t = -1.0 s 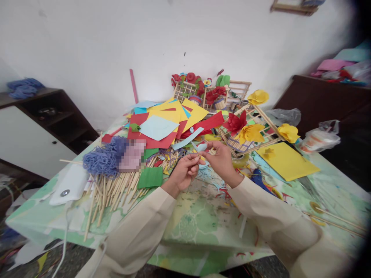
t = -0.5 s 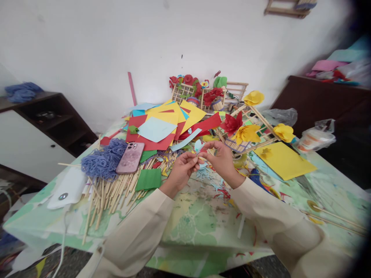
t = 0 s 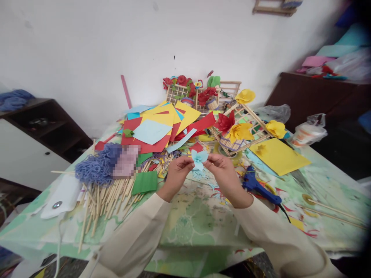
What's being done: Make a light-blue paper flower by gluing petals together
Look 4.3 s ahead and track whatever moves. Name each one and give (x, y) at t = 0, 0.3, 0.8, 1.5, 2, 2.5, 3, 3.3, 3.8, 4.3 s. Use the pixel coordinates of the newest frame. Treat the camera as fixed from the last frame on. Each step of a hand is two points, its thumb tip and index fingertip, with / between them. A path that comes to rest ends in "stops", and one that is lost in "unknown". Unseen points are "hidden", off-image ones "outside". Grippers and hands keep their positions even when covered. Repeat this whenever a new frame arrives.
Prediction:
light-blue paper flower on a wire stem: (199, 159) (201, 159) (201, 160) (201, 158) (199, 157) (197, 156) (194, 150) (170, 138) (157, 134) (160, 135)
left hand: (197, 164)/(195, 163) (199, 165)/(197, 164) (199, 165)/(198, 165) (198, 163)/(196, 163) (198, 163)/(196, 162) (195, 162)/(192, 160) (189, 157)/(187, 155) (170, 146)/(167, 144) (161, 142)/(158, 141) (163, 143)/(159, 142)
right hand: (200, 160)/(197, 159) (202, 159)/(199, 160) (208, 155)/(204, 162) (209, 152)/(203, 163) (206, 154)/(200, 162) (214, 150)/(204, 160) (201, 164)/(199, 172) (193, 172)/(192, 175) (174, 180)/(176, 181) (174, 177)/(172, 176)

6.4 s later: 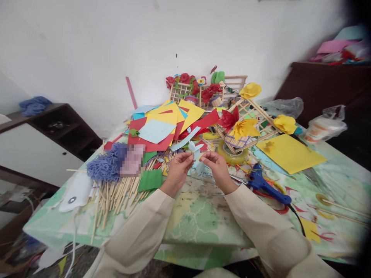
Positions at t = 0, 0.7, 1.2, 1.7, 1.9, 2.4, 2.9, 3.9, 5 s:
light-blue paper flower on a wire stem: (194, 149) (194, 148) (195, 149) (198, 152) (197, 152) (196, 149) (194, 148) (203, 161) (205, 158)
left hand: (195, 157)/(190, 154) (195, 156)/(192, 156) (196, 159)/(193, 158) (199, 163)/(196, 160) (200, 162)/(195, 160) (198, 160)/(195, 158) (198, 160)/(194, 158) (205, 169)/(202, 168) (201, 165)/(198, 163)
right hand: (200, 157)/(202, 159) (202, 155)/(203, 157) (201, 160)/(199, 161) (201, 161)/(199, 161) (201, 161)/(199, 161) (201, 161)/(199, 160) (201, 160)/(200, 156) (199, 168)/(200, 165) (200, 162)/(200, 163)

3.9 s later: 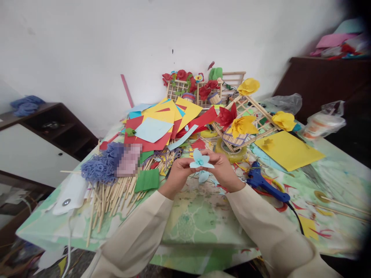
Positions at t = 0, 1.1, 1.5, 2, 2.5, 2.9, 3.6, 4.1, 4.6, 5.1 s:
light-blue paper flower on a wire stem: (201, 161) (203, 157) (201, 159) (200, 160) (207, 163) (203, 161) (197, 159) (179, 145) (181, 143) (183, 142)
light-blue paper petal: (203, 177) (203, 177) (203, 177) (203, 177) (203, 177) (203, 177) (203, 177) (201, 175) (201, 162) (200, 155)
left hand: (202, 168)/(200, 167) (198, 164)/(195, 162) (199, 166)/(197, 164) (199, 166)/(197, 163) (203, 168)/(201, 166) (199, 166)/(197, 163) (195, 162)/(192, 159) (188, 155)/(183, 154) stops
right hand: (196, 167)/(197, 164) (197, 162)/(197, 162) (196, 162)/(196, 163) (200, 163)/(198, 160) (209, 155)/(208, 160) (208, 153)/(206, 158) (210, 149)/(206, 154) (203, 174)/(201, 173) (202, 164)/(206, 167) (202, 157)/(203, 155)

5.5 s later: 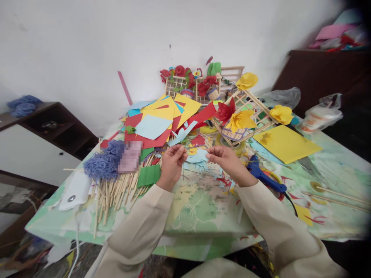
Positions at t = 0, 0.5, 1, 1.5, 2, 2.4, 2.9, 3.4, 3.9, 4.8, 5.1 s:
light-blue paper flower on a wire stem: (180, 137) (170, 132) (185, 140) (189, 142) (205, 152) (212, 158) (212, 155) (190, 141) (191, 141) (200, 154) (206, 149)
light-blue paper petal: (202, 154) (194, 175) (196, 175) (196, 175) (196, 175) (196, 175) (196, 175) (196, 175) hidden hidden hidden
blue hot glue gun: (263, 177) (263, 177) (254, 170) (265, 175) (292, 178) (292, 178) (292, 178) (263, 170) (258, 174) (266, 178) (265, 189)
left hand: (185, 147)/(181, 147) (174, 142)/(171, 142) (186, 148)/(182, 148) (195, 151)/(191, 151) (203, 156)/(201, 153) (206, 160)/(207, 159) (206, 160)/(205, 158) (199, 152)/(194, 151) (195, 150)/(192, 150) (205, 159)/(198, 158) (207, 159)/(202, 158)
right hand: (205, 156)/(204, 155) (200, 170)/(199, 171) (244, 181)/(256, 178) (253, 178)/(265, 173) (250, 180)/(265, 167) (222, 187)/(224, 161) (213, 186)/(212, 165) (255, 171)/(259, 156) (258, 180)/(260, 173) (258, 190)/(258, 178) (259, 209)/(251, 187)

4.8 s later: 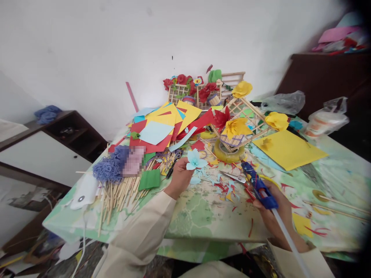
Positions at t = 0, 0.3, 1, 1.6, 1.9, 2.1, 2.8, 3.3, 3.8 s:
light-blue paper flower on a wire stem: (195, 161) (201, 156) (205, 163) (210, 169) (209, 169) (207, 167) (205, 165) (203, 170) (209, 175)
blue hot glue gun: (258, 185) (252, 197) (250, 176) (261, 182) stops
left hand: (199, 166)/(194, 164) (202, 166)/(198, 164) (205, 171)/(201, 170) (209, 177)/(205, 173) (208, 175)/(205, 174) (206, 172)/(204, 173) (204, 170)/(202, 173) (203, 174)/(200, 170) (205, 175)/(205, 174)
right hand: (252, 197)/(253, 185) (248, 216)/(243, 194) (242, 180)/(250, 170) (217, 176)/(212, 179) (212, 177)/(209, 179) (211, 179)/(209, 179) (216, 172)/(212, 174) (220, 174)/(220, 163) (214, 179)/(208, 173)

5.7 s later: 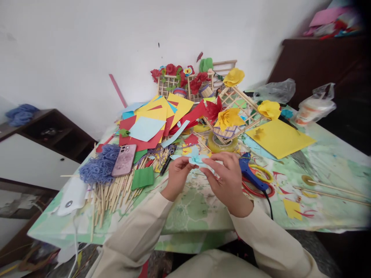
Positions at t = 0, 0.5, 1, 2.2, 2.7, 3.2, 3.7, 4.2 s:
light-blue paper flower on a wire stem: (197, 159) (198, 165) (201, 165) (183, 152) (182, 147) (190, 151) stops
blue hot glue gun: (252, 175) (252, 175) (252, 175) (244, 169) (251, 170) (210, 174) stops
left hand: (195, 163)/(193, 162) (196, 167)/(194, 165) (198, 167)/(198, 166) (184, 155)/(178, 155) (186, 154)/(184, 155) (194, 158)/(192, 159) stops
right hand: (205, 168)/(201, 162) (209, 167)/(204, 166) (205, 169)/(201, 169) (245, 176)/(248, 168) (242, 180)/(243, 173) (207, 186)/(211, 183) (207, 185)/(213, 185) (205, 186)/(215, 187)

